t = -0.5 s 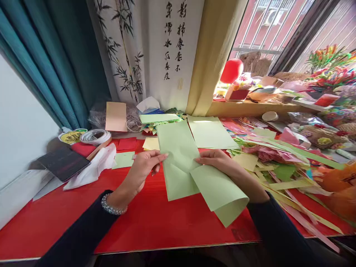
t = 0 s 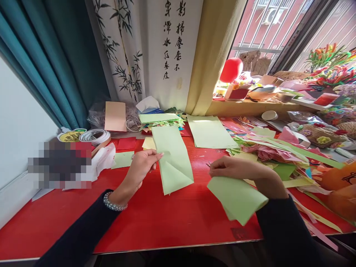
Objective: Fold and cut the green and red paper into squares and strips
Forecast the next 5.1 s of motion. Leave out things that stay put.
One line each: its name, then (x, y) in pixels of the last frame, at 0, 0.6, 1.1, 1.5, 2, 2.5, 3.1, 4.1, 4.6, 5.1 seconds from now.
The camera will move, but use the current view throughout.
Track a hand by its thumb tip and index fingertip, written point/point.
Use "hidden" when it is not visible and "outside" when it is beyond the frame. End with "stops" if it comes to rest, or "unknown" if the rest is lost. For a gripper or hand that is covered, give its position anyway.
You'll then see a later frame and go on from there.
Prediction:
stack of light green paper sheets: (173, 159) (177, 183) (184, 185) (187, 180) (189, 190) (166, 136) (177, 148) (175, 148) (176, 151) (176, 151)
single light green paper sheet: (236, 199) (197, 190) hidden hidden hidden hidden hidden hidden hidden hidden
left hand: (165, 153)/(162, 159) (174, 171)/(173, 173) (176, 177)/(174, 177) (178, 172)/(175, 172) (169, 156)/(171, 159) (148, 144)/(142, 141) (160, 154)/(158, 145) (156, 149)/(156, 144) (156, 156)/(157, 148) (155, 153)/(156, 146)
right hand: (211, 174)/(224, 180) (189, 162)/(186, 153) (186, 160)/(188, 150) (191, 153)/(191, 144) (186, 158)/(184, 146) (204, 143)/(192, 143) (199, 150)/(199, 141) (200, 153)/(192, 151) (200, 159)/(198, 160) (203, 162)/(201, 163)

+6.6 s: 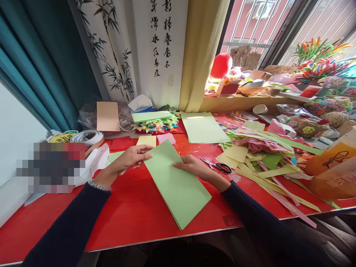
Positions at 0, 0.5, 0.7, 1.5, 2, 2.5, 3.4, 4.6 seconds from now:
stack of light green paper sheets: (177, 182) (174, 158) (171, 153) (171, 153) (171, 154) (169, 153) (164, 141) (154, 134)
black-handled scissors: (218, 165) (218, 165) (218, 165) (218, 165) (218, 165) (218, 165) (211, 170) (194, 180)
left hand: (153, 155)/(156, 149) (163, 156)/(161, 157) (160, 152)/(159, 153) (161, 152)/(159, 153) (160, 152)/(159, 154) (167, 159)/(170, 157) (160, 154)/(161, 149) (155, 147)/(156, 146)
right hand: (174, 164)/(175, 169) (183, 148)/(180, 154) (182, 150)/(180, 155) (182, 150)/(178, 150) (182, 152)/(179, 154) (182, 151)/(180, 152) (216, 175)/(214, 169) (190, 184)/(185, 181)

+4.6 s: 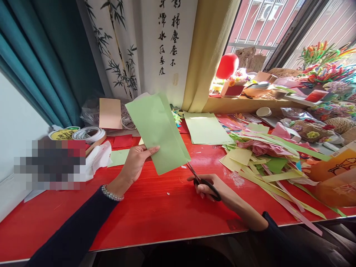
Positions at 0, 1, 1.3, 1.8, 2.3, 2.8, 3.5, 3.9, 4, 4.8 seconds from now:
stack of light green paper sheets: (159, 133) (161, 135) (160, 134) (161, 136) (164, 138) (166, 139) (169, 145) (171, 147) (172, 151) (177, 159)
black-handled scissors: (200, 182) (200, 180) (199, 179) (199, 179) (199, 179) (198, 178) (199, 178) (199, 178) (200, 177) (201, 175)
left hand: (159, 147)/(161, 145) (162, 150)/(164, 147) (162, 150)/(164, 146) (164, 152)/(166, 146) (166, 152)/(167, 148) (167, 153)/(169, 150) (170, 156)/(172, 154) (171, 158)/(174, 154) (171, 159)/(175, 155) (175, 162)/(178, 160)
right hand: (195, 186)/(188, 182) (193, 182)/(189, 181) (193, 180)/(191, 182) (192, 179)/(190, 182) (192, 178)/(190, 183) (192, 178)/(192, 184) (191, 178)/(199, 188) (192, 177)/(200, 189) (192, 175)/(199, 189) (194, 175)/(200, 185)

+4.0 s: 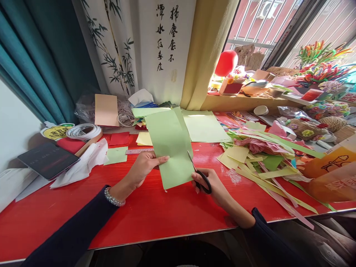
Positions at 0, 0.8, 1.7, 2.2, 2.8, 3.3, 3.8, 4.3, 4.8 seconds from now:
stack of light green paper sheets: (170, 148) (174, 157) (178, 162) (179, 164) (180, 165) (181, 165) (183, 168) (185, 171) (186, 173)
black-handled scissors: (198, 174) (199, 173) (200, 171) (200, 170) (199, 168) (199, 167) (201, 164) (202, 162) (203, 161)
left hand: (169, 156)/(173, 153) (173, 160)/(176, 157) (176, 164)/(179, 164) (177, 166)/(180, 164) (178, 168)/(181, 165) (179, 171)/(183, 168) (182, 174)/(185, 172) (184, 176)/(186, 174) (185, 179)/(187, 178)
right hand: (190, 173)/(197, 186) (192, 172)/(198, 183) (193, 170)/(196, 180) (193, 169)/(199, 179) (193, 165)/(195, 176) (192, 165)/(200, 176) (195, 162)/(197, 172) (194, 162)/(204, 171) (193, 161)/(206, 169)

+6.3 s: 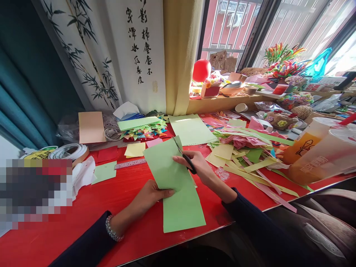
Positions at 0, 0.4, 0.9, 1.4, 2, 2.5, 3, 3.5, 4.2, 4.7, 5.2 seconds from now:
stack of light green paper sheets: (175, 184) (178, 185) (173, 178) (170, 184) (154, 171) (154, 171) (156, 173) (158, 174) (161, 179) (164, 183) (165, 184)
black-handled scissors: (185, 158) (187, 150) (190, 147) (186, 153) (180, 165) (177, 169) stops
left hand: (175, 190)/(178, 184) (175, 192)/(180, 190) (171, 182)/(173, 183) (166, 174)/(169, 172) (151, 163)/(153, 160) (152, 164)/(154, 159) (153, 165)/(155, 158) (155, 167)/(157, 163) (158, 169)/(160, 171) (160, 171)/(163, 171) (162, 172)/(165, 171)
right hand: (175, 159)/(188, 165) (180, 150)/(189, 158) (183, 152)/(181, 145) (177, 160)/(176, 149) (172, 165)/(169, 166) (168, 172)/(170, 177) (168, 172)/(178, 176) (168, 171)/(177, 177) (167, 170)/(180, 176) (169, 169)/(179, 176) (170, 168)/(178, 175)

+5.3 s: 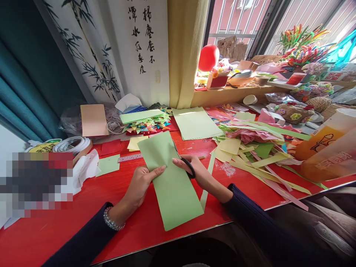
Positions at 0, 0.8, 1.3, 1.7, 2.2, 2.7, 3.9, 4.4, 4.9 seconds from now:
stack of light green paper sheets: (170, 180) (171, 183) (173, 186) (175, 186) (176, 187) (175, 187) (105, 140) (104, 141) (108, 143)
black-handled scissors: (183, 162) (184, 161) (185, 159) (185, 159) (187, 158) (194, 148) (164, 190) stops
thin light green paper strip: hidden hidden hidden hidden hidden hidden (166, 150) (197, 191) (192, 187)
left hand: (166, 167)/(169, 165) (167, 169)/(171, 168) (169, 171)/(172, 172) (171, 172)/(174, 173) (172, 173)/(176, 173) (172, 174)/(175, 176) (105, 136)/(103, 132) (106, 136)/(102, 132) (107, 138)/(103, 132)
right hand: (174, 161)/(183, 169) (174, 162)/(178, 163) (174, 160)/(175, 149) (175, 159)/(177, 147) (178, 156)/(178, 146) (188, 147)/(187, 140) (178, 158)/(177, 159) (214, 191)/(200, 181) (214, 198)/(201, 190)

